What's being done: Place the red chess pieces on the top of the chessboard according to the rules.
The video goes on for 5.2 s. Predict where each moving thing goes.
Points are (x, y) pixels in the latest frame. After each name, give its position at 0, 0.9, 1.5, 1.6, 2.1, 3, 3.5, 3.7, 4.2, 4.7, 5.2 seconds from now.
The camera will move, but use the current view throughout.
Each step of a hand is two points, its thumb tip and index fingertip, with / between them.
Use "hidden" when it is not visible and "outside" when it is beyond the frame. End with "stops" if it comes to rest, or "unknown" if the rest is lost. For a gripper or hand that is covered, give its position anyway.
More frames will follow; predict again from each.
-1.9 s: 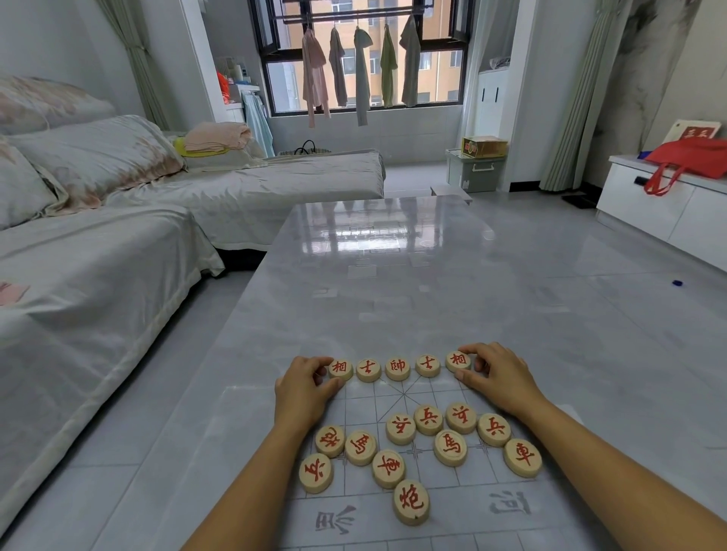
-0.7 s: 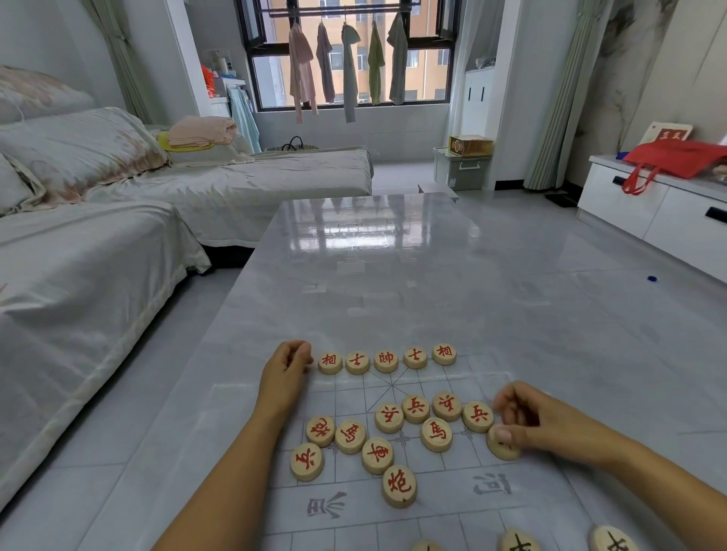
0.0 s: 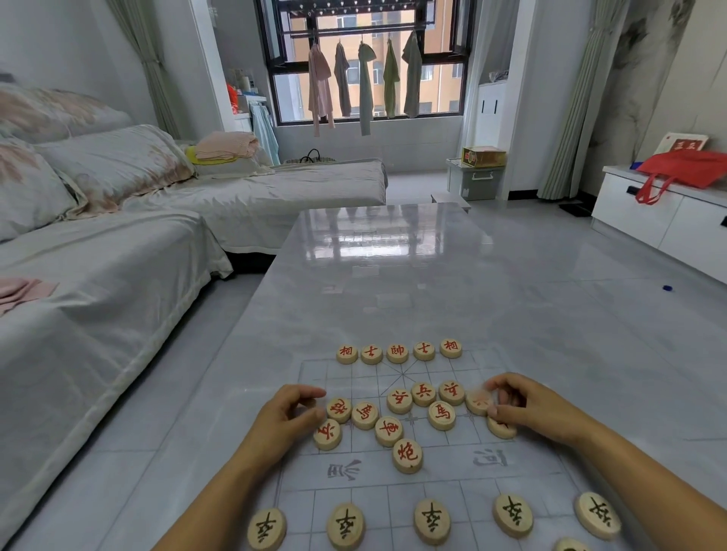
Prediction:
red horse chess piece: (365, 415) (365, 415) (319, 375) (306, 373) (322, 356) stops
red horse chess piece: (442, 415) (439, 416) (494, 373) (494, 373) (495, 371) (477, 346) stops
left hand: (322, 409)/(327, 393) (343, 419)/(340, 397) (330, 381)/(321, 365) (315, 373)/(304, 362) (327, 354)/(312, 351) (324, 354)/(312, 346) (322, 351)/(311, 342) (322, 352)/(311, 341) (323, 354)/(307, 342) (314, 368)/(302, 350) (354, 426)/(356, 401)
right hand: (486, 410)/(480, 392) (433, 422)/(433, 396) (490, 385)/(496, 368) (490, 386)/(496, 367) (490, 378)/(497, 365) (476, 348)/(483, 335) (475, 347)/(483, 336) (474, 347)/(484, 335) (475, 351)/(486, 332) (496, 368)/(494, 352) (488, 436)/(500, 418)

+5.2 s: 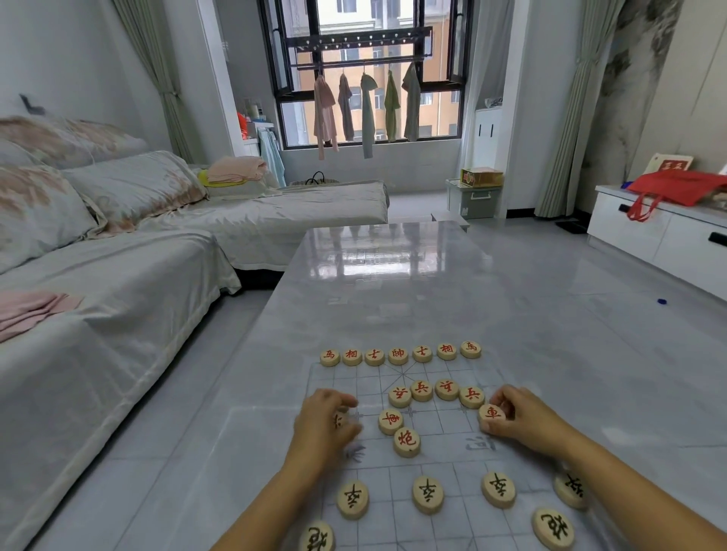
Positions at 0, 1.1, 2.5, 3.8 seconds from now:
red chariot chess piece: (391, 421) (302, 383) (307, 358) (307, 357)
red chariot chess piece: (492, 415) (508, 371) (493, 347) (493, 346)
left hand: (359, 415)/(361, 394) (309, 376)/(301, 377) (310, 356)/(296, 351) (300, 356)/(287, 347)
right hand: (478, 424)/(489, 409) (499, 367)/(507, 363) (488, 348)/(500, 344) (510, 344)/(509, 337)

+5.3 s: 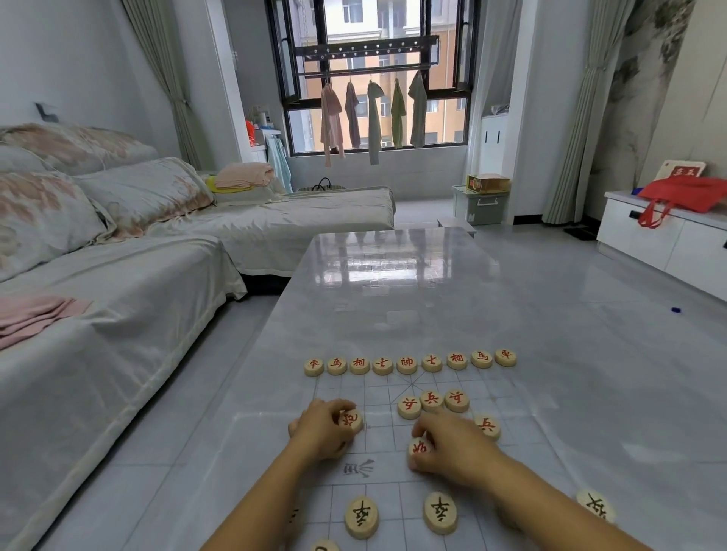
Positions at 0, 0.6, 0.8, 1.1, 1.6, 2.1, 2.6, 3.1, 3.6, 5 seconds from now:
red cannon chess piece: (350, 420) (329, 403) (337, 406) (336, 407) (336, 406) (319, 383) (338, 401) stops
red cannon chess piece: (420, 449) (505, 404) (506, 403) (493, 393) stops
red soldier chess piece: (329, 444) (329, 444) (329, 444) (329, 444) (329, 444) (329, 444) (329, 444) (329, 444) (329, 444) (310, 420)
red soldier chess piece: (409, 406) (409, 406) (409, 406) (409, 406) (409, 406) (409, 406) (409, 406) (409, 406) (409, 406) (385, 424)
left hand: (355, 421)/(352, 397) (339, 405)/(332, 388) (343, 407)/(332, 385) (342, 411)/(329, 384) (346, 416)/(331, 394) (328, 381)/(319, 381) (346, 408)/(335, 391) (348, 407)/(337, 389) (318, 394)/(310, 382) (312, 421)/(303, 397)
right hand: (406, 451)/(409, 425) (491, 407)/(503, 396) (495, 406)/(504, 393) (487, 396)/(492, 379) (489, 398)/(494, 378) (489, 397)/(495, 381) (489, 399)/(495, 382) (488, 399)/(494, 381) (501, 400)/(503, 379) (373, 420)/(384, 402)

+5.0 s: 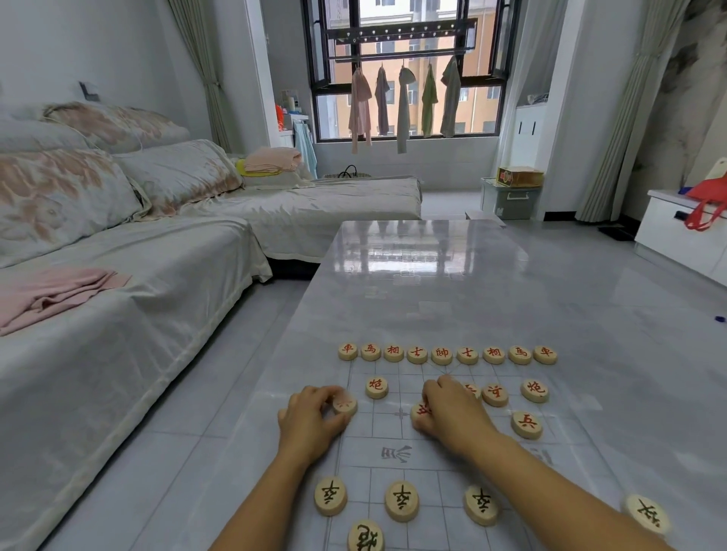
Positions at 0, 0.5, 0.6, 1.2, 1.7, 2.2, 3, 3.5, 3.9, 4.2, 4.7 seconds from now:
red soldier chess piece: (421, 412) (411, 412) (411, 411) (406, 409) stops
red soldier chess piece: (470, 391) (470, 391) (470, 391) (470, 391) (470, 391) (468, 394) (457, 411) stops
red soldier chess piece: (495, 394) (495, 394) (495, 394) (495, 394) (495, 394) (495, 394) (495, 394) (495, 394) (495, 394) (495, 394) (506, 410)
red soldier chess piece: (526, 424) (526, 424) (526, 424) (526, 424) (526, 424) (526, 424) (526, 424) (526, 424) (525, 423) (590, 421) (579, 413)
left hand: (349, 404)/(339, 380) (348, 402)/(339, 384) (348, 404)/(339, 384) (347, 404)/(338, 385) (348, 404)/(337, 382) (350, 403)/(335, 379) (348, 405)/(338, 384) (351, 406)/(339, 382) (341, 397)/(328, 381) (443, 386)/(443, 364) (507, 405)/(500, 388)
right hand: (411, 407)/(421, 391) (402, 416)/(411, 397) (396, 414)/(418, 400) (396, 415)/(409, 397) (392, 417)/(407, 394) (467, 393)/(466, 375) (456, 411)/(451, 384) (506, 389)/(505, 362) (505, 427)/(520, 405) (587, 431)/(589, 410) (575, 414)/(577, 382)

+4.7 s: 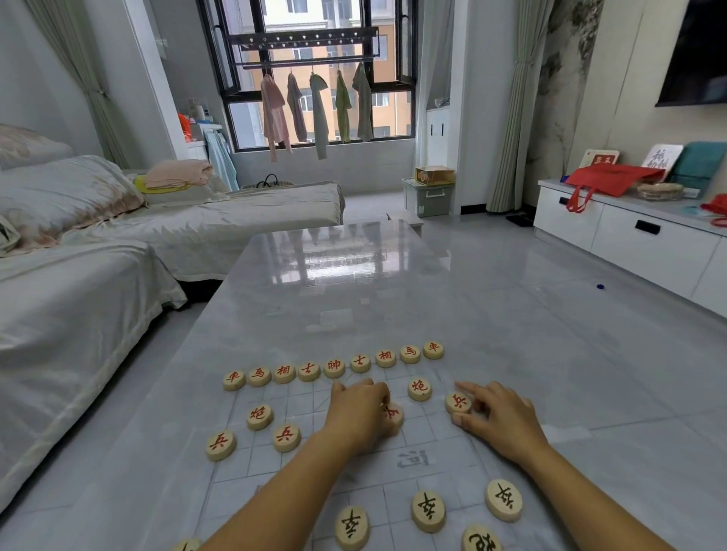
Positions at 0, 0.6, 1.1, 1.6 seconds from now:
left hand: (391, 410)/(387, 393) (402, 422)/(398, 392) stops
right hand: (451, 406)/(455, 373) (451, 407)/(454, 386) (451, 410)/(456, 389) (450, 411)/(455, 393)

